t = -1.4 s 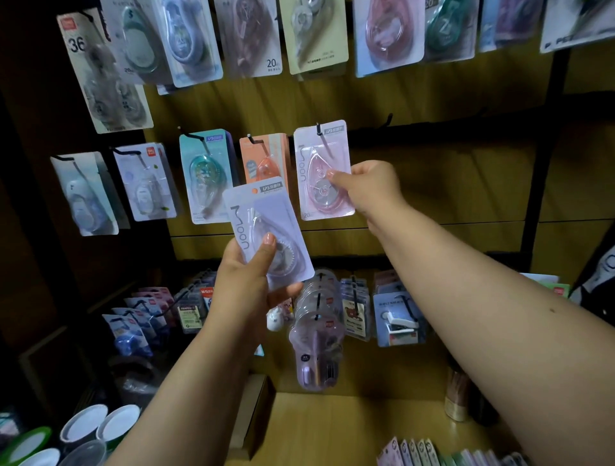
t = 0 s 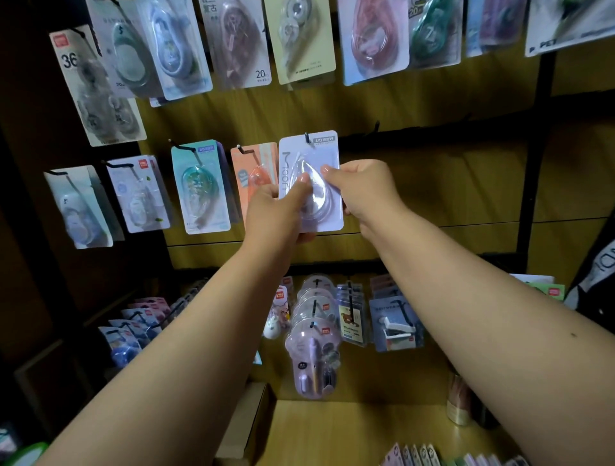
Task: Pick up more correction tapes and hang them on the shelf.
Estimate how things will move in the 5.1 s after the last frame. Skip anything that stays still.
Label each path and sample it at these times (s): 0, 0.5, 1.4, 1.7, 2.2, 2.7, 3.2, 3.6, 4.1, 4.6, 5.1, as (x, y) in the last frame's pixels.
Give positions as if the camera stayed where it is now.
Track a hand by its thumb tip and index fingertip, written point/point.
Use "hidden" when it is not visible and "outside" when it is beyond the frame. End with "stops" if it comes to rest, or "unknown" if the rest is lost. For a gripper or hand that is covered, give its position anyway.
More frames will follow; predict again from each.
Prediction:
lavender Moon correction tape pack: (311, 183) (312, 181) (322, 217) (322, 217) hidden hidden hidden hidden hidden hidden hidden
pink cartoon cat correction tape pack: (392, 457) (392, 457) (392, 457) (392, 457) (392, 457) (392, 457) (380, 438) (377, 441) (354, 423) (347, 436) (336, 446)
purple cartoon cat correction tape pack: (406, 457) (406, 457) (406, 457) (406, 457) (406, 457) (406, 457) (406, 457) (406, 457) (406, 457) (385, 453) (357, 418)
left hand: (304, 174)/(302, 186) (309, 180)/(287, 162) (344, 359)/(340, 375) (368, 416)/(363, 429) (379, 449)/(371, 452) outside outside outside (355, 460)/outside outside outside
right hand: (321, 167)/(322, 177) (321, 168)/(334, 190) (377, 364)/(383, 377) (390, 414)/(406, 433) (400, 427)/(413, 440) (404, 455)/outside outside outside (374, 465)/outside outside (379, 447)/(389, 456)

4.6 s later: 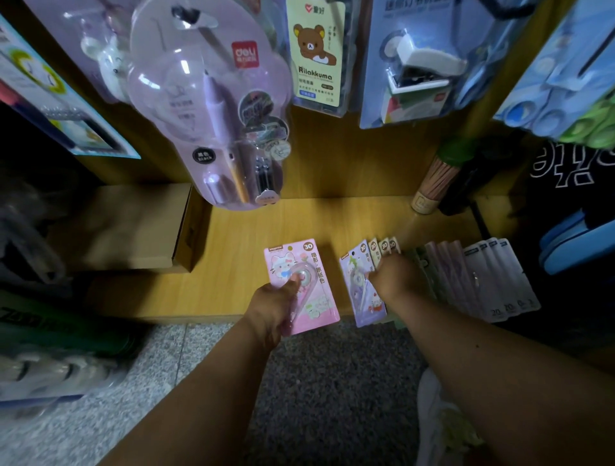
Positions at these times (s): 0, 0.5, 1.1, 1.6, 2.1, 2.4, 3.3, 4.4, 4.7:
pink cartoon cat correction tape pack: (302, 286) (280, 292) hidden hidden (257, 267) (270, 260) (252, 271) (289, 266) (277, 271)
purple cartoon cat correction tape pack: (363, 283) (326, 264) (313, 282) (296, 284) (296, 283) (284, 261) (260, 268) hidden hidden
yellow cartoon cat correction tape pack: (376, 253) (376, 253) (374, 282) (357, 265) (352, 245) (323, 271) (297, 280) hidden hidden
yellow cartoon cat correction tape pack: (385, 249) (385, 249) (385, 249) (385, 249) (385, 249) (385, 249) (355, 240) (333, 280) (321, 284)
yellow cartoon cat correction tape pack: (394, 247) (394, 247) (394, 247) (394, 247) (394, 247) (394, 247) (394, 247) (387, 280) (387, 271)
left hand: (304, 274)/(306, 287) (282, 279)/(287, 281) (309, 271)/(309, 269) (300, 271)/(292, 272) (294, 272)/(287, 273) (306, 258)/(309, 254) (300, 276)/(296, 265) (336, 277)/(334, 267) (326, 279)/(322, 268)
right hand: (369, 268)/(383, 270) (339, 250)/(350, 256) (380, 261)/(394, 267) (371, 250)/(379, 257) (370, 237)/(377, 247) (338, 259)/(344, 266) (387, 228)/(383, 237) (395, 264)/(407, 276) (403, 259)/(408, 269)

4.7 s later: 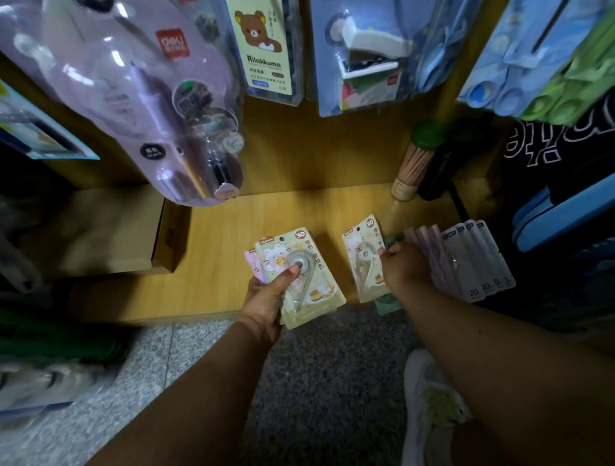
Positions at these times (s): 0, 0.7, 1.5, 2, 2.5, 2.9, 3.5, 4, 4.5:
pink cartoon cat correction tape pack: (255, 265) (256, 270) (81, 146) hidden hidden hidden hidden hidden hidden
yellow cartoon cat correction tape pack: (300, 276) (335, 344) hidden hidden hidden hidden hidden hidden hidden
left hand: (302, 270)/(300, 260) (337, 284)/(312, 266) unknown
right hand: (381, 246)/(388, 256) (387, 223)/(392, 247) (580, 128)/(553, 102) unknown

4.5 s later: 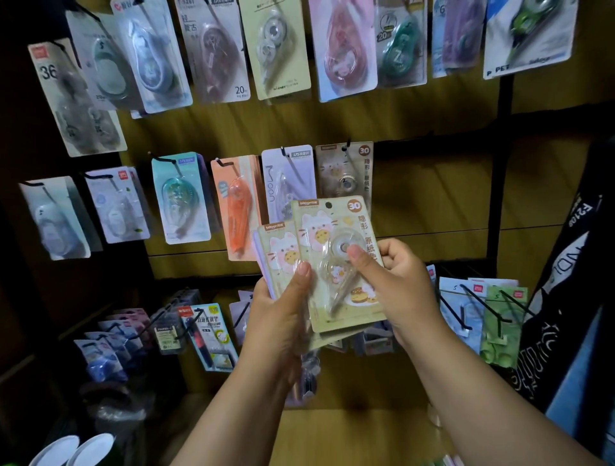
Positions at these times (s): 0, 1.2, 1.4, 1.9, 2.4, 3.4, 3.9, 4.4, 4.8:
pink cartoon cat correction tape pack: hidden hidden hidden hidden (269, 235) hidden hidden (276, 234) (302, 258)
purple cartoon cat correction tape pack: (262, 264) (248, 252) (245, 248) (260, 241) (280, 235) (297, 270) (300, 268) (331, 258) (366, 227)
yellow cartoon cat correction tape pack: (286, 274) (300, 271) (298, 269) (313, 260) (338, 256) (354, 190) (352, 189) (350, 177) (350, 177)
yellow cartoon cat correction tape pack: (340, 263) (356, 188) (352, 185) (349, 177) (349, 177) hidden hidden hidden hidden
left hand: (311, 266)/(305, 259) (297, 255)/(291, 256) (297, 252)/(291, 253) (313, 244)/(303, 242) (316, 236)/(311, 235) (280, 250)/(286, 253) (280, 247)/(287, 250) (315, 234)/(312, 237) (298, 239)/(308, 240)
right hand: (348, 249)/(357, 253) (359, 177)/(366, 187) (353, 175)/(363, 189) (361, 194)/(374, 202) (337, 237)/(345, 246) (358, 172)/(365, 186) (362, 184)/(374, 198) (330, 238)/(339, 242) (370, 205)/(376, 217)

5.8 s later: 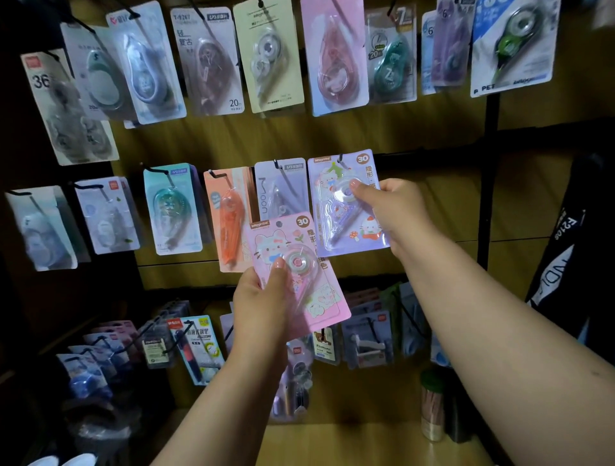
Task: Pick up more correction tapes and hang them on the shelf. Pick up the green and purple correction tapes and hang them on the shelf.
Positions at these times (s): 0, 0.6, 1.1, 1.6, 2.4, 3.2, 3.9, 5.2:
pink cartoon cat correction tape pack: (300, 276) (299, 271) (342, 233) (355, 201) (349, 196) (344, 203) (342, 205) hidden
left hand: (280, 258)/(289, 252) (284, 255)/(291, 253) (325, 226)/(324, 232) (338, 191)/(334, 199) (332, 186)/(328, 196) (333, 197)/(308, 193) (337, 251)/(313, 252) outside
right hand: (348, 181)/(356, 194) (354, 201)/(377, 203) (347, 219)/(350, 228) (362, 184)/(360, 194) (354, 179)/(356, 190) (350, 191)/(361, 207) (373, 248)/(380, 267) outside

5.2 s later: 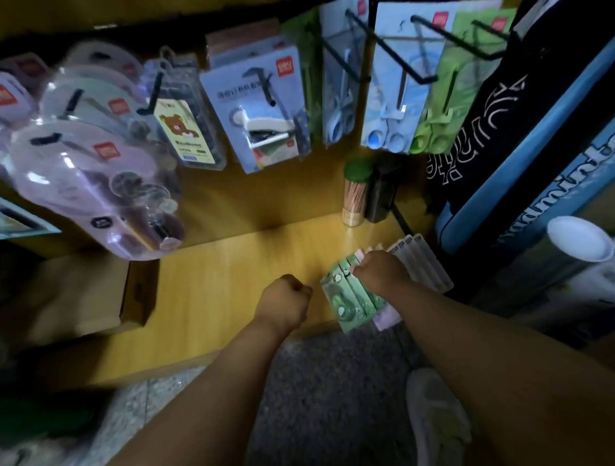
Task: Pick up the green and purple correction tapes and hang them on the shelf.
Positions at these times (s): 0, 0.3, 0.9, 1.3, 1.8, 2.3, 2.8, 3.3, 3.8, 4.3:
green panda correction tape pack: (343, 301) (339, 294) (325, 283) (296, 287) (287, 295) (286, 301) (287, 317) (261, 320) (274, 299) (293, 291)
green panda correction tape pack: (360, 290) (360, 290) (360, 290) (339, 286) (336, 292) (324, 300) (325, 306) (304, 292) (283, 291) (286, 294)
left hand: (310, 283)/(306, 295) (310, 297)/(307, 307) (305, 294)/(294, 304) (299, 290)/(304, 293) (293, 300)/(301, 303) (293, 305)/(302, 308) (293, 318)/(301, 322) (265, 319)/(266, 324) (288, 296)/(292, 295) (304, 297)/(306, 295)
right hand: (349, 264)/(365, 267) (345, 281)/(357, 285) (337, 272)/(345, 281) (336, 268)/(340, 273) (353, 277)/(358, 280) (341, 278)/(350, 282) (337, 310)/(350, 330) (320, 308)/(319, 318) (301, 307)/(313, 304) (342, 273)/(350, 279)

